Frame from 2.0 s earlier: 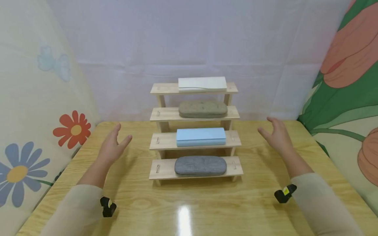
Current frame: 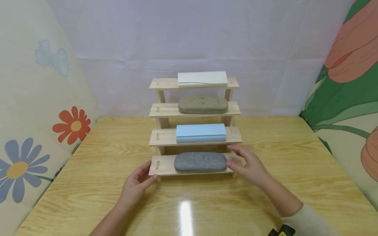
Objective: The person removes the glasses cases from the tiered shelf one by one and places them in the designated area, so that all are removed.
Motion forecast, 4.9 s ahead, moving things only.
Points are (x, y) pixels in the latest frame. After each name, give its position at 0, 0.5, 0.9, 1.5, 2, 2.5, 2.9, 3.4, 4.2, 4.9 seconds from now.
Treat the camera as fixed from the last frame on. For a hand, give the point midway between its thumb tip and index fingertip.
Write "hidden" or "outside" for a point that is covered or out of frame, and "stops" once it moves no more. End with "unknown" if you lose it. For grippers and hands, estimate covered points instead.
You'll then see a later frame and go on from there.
gray oval glasses case: (200, 162) (200, 162) (201, 162) (201, 162) (205, 160) (219, 155) (239, 142) (256, 133) (271, 133) (272, 140)
right hand: (215, 155) (204, 160) (195, 160) (191, 162) (196, 162) (212, 155) (230, 143) (248, 134) (262, 133) (262, 140)

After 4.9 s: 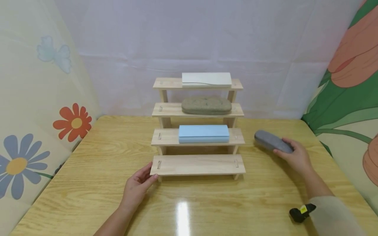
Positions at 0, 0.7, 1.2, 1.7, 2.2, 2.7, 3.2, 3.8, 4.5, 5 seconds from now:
right hand: (264, 142) (264, 145) (265, 145) (272, 147) (272, 143) (273, 139) (274, 137) (276, 134) (261, 131) (246, 130)

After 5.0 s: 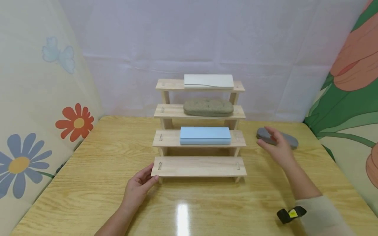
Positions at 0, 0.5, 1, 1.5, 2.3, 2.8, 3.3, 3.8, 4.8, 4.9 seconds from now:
light blue rectangular glasses case: (206, 136) (206, 136) (206, 136) (206, 136) (206, 135) (205, 135) (206, 136) (214, 134) (237, 134) (240, 134)
right hand: (248, 132) (233, 133) (220, 134) (209, 133) (199, 134) (198, 135) (199, 134) (207, 133) (229, 134) (232, 134)

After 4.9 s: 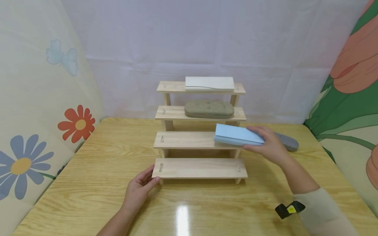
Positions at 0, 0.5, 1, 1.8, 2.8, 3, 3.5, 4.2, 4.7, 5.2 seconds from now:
light blue rectangular glasses case: (240, 136) (253, 137) (267, 138) (277, 145) (277, 150) (277, 150) (277, 151) (278, 152) (279, 150) (279, 147)
right hand: (232, 135) (245, 137) (259, 139) (269, 145) (267, 151) (266, 151) (266, 153) (273, 154) (275, 151) (276, 147)

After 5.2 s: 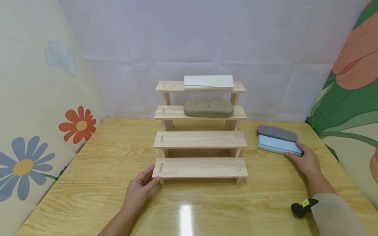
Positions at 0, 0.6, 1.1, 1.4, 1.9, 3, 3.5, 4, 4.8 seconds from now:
right hand: (277, 145) (278, 143) (279, 140) (274, 134) (264, 125) (232, 111) (219, 109) (209, 106) (200, 107)

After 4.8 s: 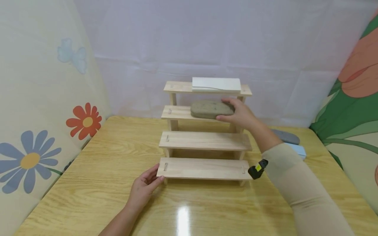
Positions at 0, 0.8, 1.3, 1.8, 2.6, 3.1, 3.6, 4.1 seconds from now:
olive-brown oval glasses case: (215, 109) (216, 110) (222, 110) (233, 109) (245, 111) (256, 112) (265, 115) (275, 117)
right hand: (206, 108) (207, 108) (214, 109) (224, 108) (237, 109) (246, 112) unknown

